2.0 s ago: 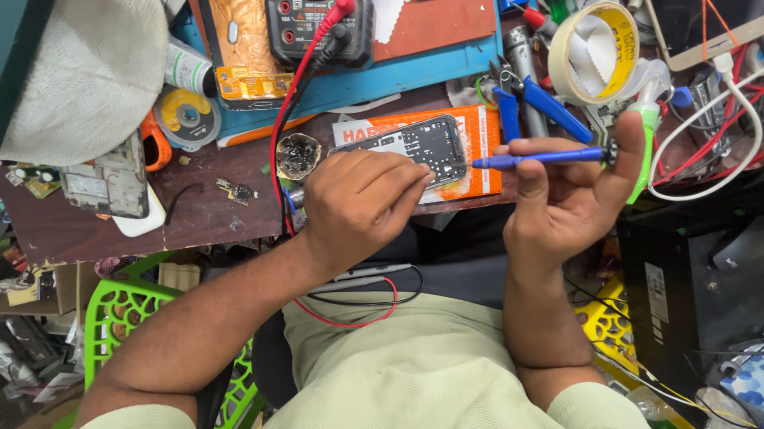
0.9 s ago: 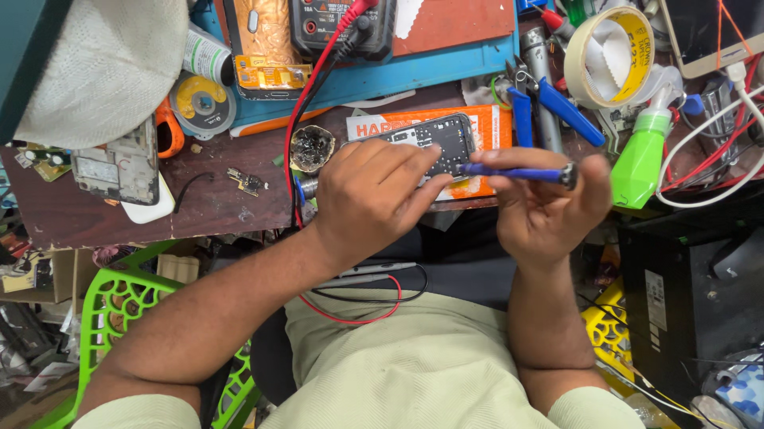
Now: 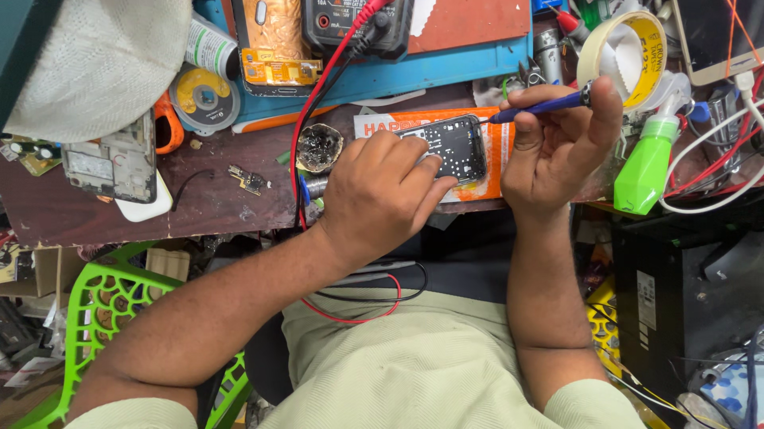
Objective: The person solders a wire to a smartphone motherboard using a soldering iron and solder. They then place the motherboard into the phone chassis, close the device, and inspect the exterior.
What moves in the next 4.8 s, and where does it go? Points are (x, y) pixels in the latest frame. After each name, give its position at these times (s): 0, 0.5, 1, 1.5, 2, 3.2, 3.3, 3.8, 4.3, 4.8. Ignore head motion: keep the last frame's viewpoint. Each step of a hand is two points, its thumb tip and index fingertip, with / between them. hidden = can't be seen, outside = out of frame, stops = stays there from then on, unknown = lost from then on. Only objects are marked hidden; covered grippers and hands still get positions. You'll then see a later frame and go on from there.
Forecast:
blue precision screwdriver: (540, 107) (540, 111) (539, 113) (539, 114) (514, 125) (560, 146) (558, 144) (537, 143) (541, 144) (552, 148)
digital multimeter with test leads: (356, 19) (356, 19) (356, 19) (356, 19) (356, 19) (356, 19) (356, 19) outside outside outside
left hand: (449, 187)/(436, 161) (451, 187)/(434, 165) (450, 185)/(434, 166) (450, 185)/(432, 167) (451, 185)/(431, 170) (412, 138)/(413, 110) (411, 140)/(411, 109) (403, 47)/outside outside (329, 48)/outside
right hand: (521, 113)/(604, 90) (525, 114)/(604, 90) (525, 117)/(604, 89) (523, 118)/(602, 91) (497, 125)/(548, 118) (552, 135)/(642, 136) (545, 135)/(630, 132) (501, 132)/(567, 117) (503, 127)/(571, 109) (522, 132)/(595, 119)

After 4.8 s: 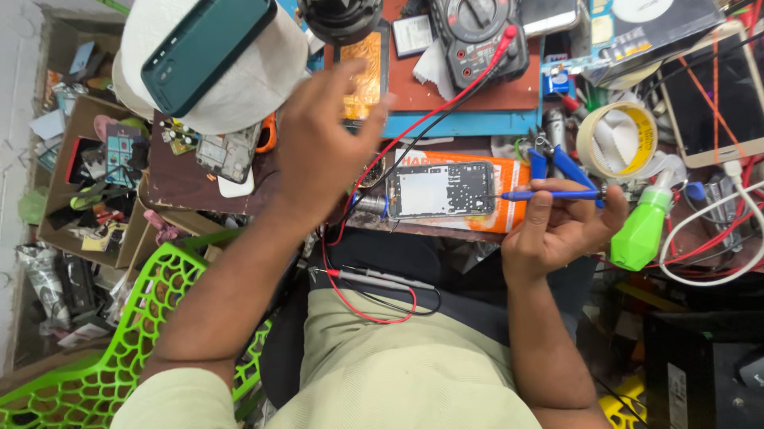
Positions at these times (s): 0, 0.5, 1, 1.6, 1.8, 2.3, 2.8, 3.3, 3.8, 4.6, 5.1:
blue precision screwdriver: (550, 195) (580, 200) (519, 161) (521, 170) stops
smartphone chassis with motherboard: (442, 191) (442, 191) (442, 191) (442, 192) (456, 192) (465, 188) stops
white phone display with copper-colored back: (363, 74) (363, 74) (363, 74) (350, 84) (352, 97) (461, 244) (464, 224) (453, 251) (383, 182) (391, 177) (392, 183)
left hand: (390, 102)/(366, 66) (345, 116)/(340, 97) (362, 115)/(372, 91) (342, 117)/(349, 90) (340, 129)/(352, 105) (441, 279)/(449, 272) (438, 281)/(450, 270) (435, 287)/(455, 280) (362, 229)/(370, 227) (385, 228)/(400, 219) (395, 222)/(405, 221)
right hand: (543, 193)/(610, 190) (571, 194)/(674, 174) (540, 178)/(547, 159) (455, 224)/(456, 215) (487, 222)/(477, 217) (546, 237)/(565, 228) (459, 261)/(462, 239) (466, 275)/(480, 265) (451, 242)/(459, 239) (451, 239)/(462, 243) (489, 210)/(495, 204)

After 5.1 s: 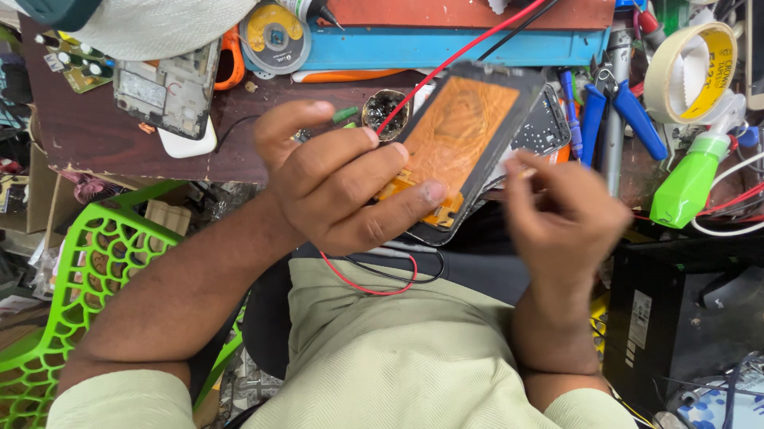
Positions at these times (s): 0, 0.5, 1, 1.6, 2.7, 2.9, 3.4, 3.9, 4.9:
white phone display with copper-colored back: (456, 147) (565, 177) (536, 153) (454, 185) (450, 183) (452, 186) (481, 125) (477, 123) (474, 124)
left hand: (419, 185)/(443, 188) (471, 207)/(478, 148) (480, 243)/(469, 121) (436, 232)/(466, 158) (454, 248)/(452, 153) (461, 234)/(444, 134) (488, 161)/(476, 85) (481, 160)/(468, 82) (479, 163)/(464, 87)
right hand: (511, 158)/(520, 152) (539, 187)/(565, 177) (502, 184)/(554, 139) (426, 247)/(462, 226) (590, 212)/(547, 187) (716, 193)/(661, 169) (674, 189)/(641, 166) (639, 184)/(617, 164) (563, 152)/(575, 139)

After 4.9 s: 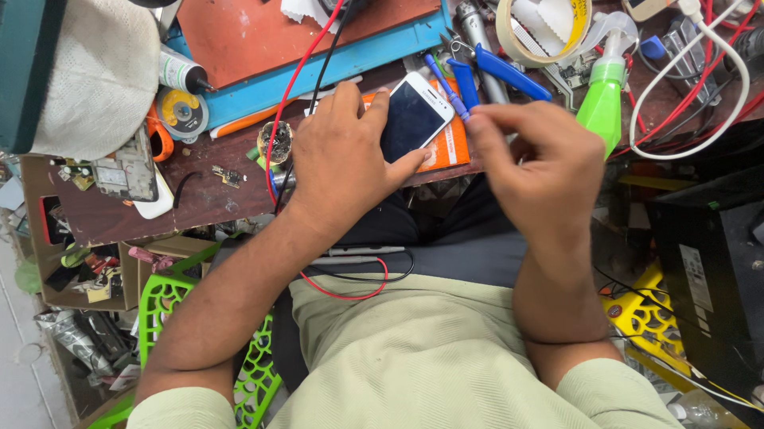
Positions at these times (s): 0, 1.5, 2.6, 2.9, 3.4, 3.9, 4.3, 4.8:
white phone display with copper-colored back: (403, 124) (418, 131) stops
left hand: (422, 157)/(381, 96) (403, 204)/(357, 151) (403, 200)/(358, 145) (406, 200)/(358, 144) (406, 206)/(358, 143) (406, 206)/(359, 144) (406, 199)/(357, 139) (408, 202)/(358, 136)
right hand: (475, 124)/(485, 109) (400, 192)/(378, 180) (413, 186)/(379, 171) (416, 191)/(389, 184) (408, 189)/(383, 178) (414, 183)/(388, 181) (494, 115)/(499, 97) (520, 134)/(518, 104)

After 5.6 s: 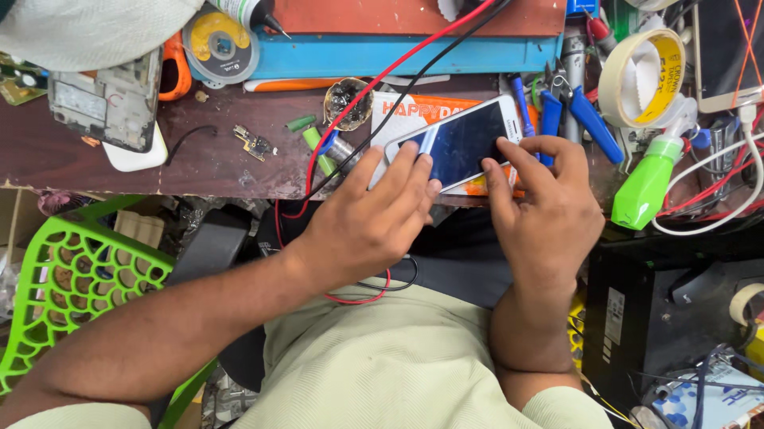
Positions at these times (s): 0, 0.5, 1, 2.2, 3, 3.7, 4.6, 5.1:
smartphone chassis with motherboard: (444, 155) (440, 155) (443, 166) (452, 197) (440, 197) (434, 230) (438, 239) (422, 247)
white phone display with copper-colored back: (454, 147) (445, 151) (443, 163) (450, 195) hidden hidden hidden hidden
left hand: (424, 215)/(434, 179) (408, 217)/(408, 185) (402, 219)/(401, 193) (387, 218)/(410, 162) (396, 204)/(417, 193) (401, 230)/(411, 197) (400, 248)/(395, 226) (403, 248)/(402, 222)
right hand: (489, 162)/(506, 145) (465, 164)/(513, 111) (493, 168)/(505, 135) (522, 188)/(539, 122) (483, 178)/(487, 144) (453, 229)/(462, 204) (443, 243)/(457, 219) (439, 247)/(444, 232)

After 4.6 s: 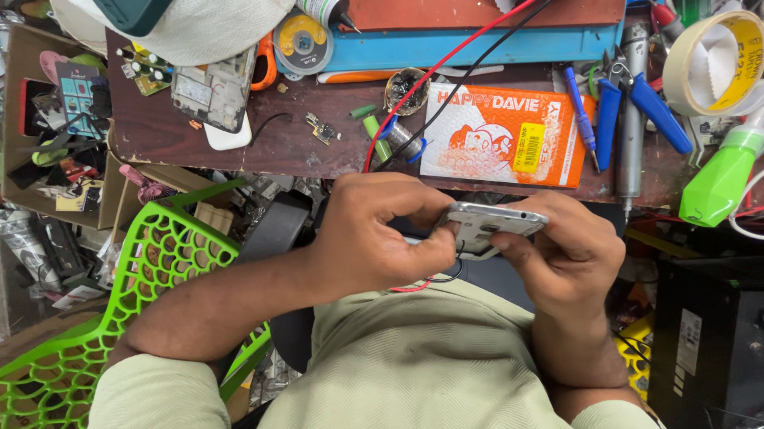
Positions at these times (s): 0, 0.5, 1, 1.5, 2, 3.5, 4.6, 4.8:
smartphone chassis with motherboard: (487, 228) (471, 236) (455, 192) (492, 161) (472, 146) (524, 234) (443, 221) (450, 242)
left hand: (448, 232)/(445, 211) (452, 234)/(451, 209) (428, 171)/(432, 164) (459, 210)/(471, 189) (451, 196)/(459, 169) (464, 236)/(473, 215) (424, 187)/(428, 182) (443, 219)/(445, 209)
right hand: (492, 235)/(507, 211) (487, 238)/(494, 225) (489, 216)/(484, 196) (513, 187)/(515, 160) (486, 203)/(479, 183) (570, 236)/(590, 211) (481, 241)/(479, 218) (489, 224)/(476, 208)

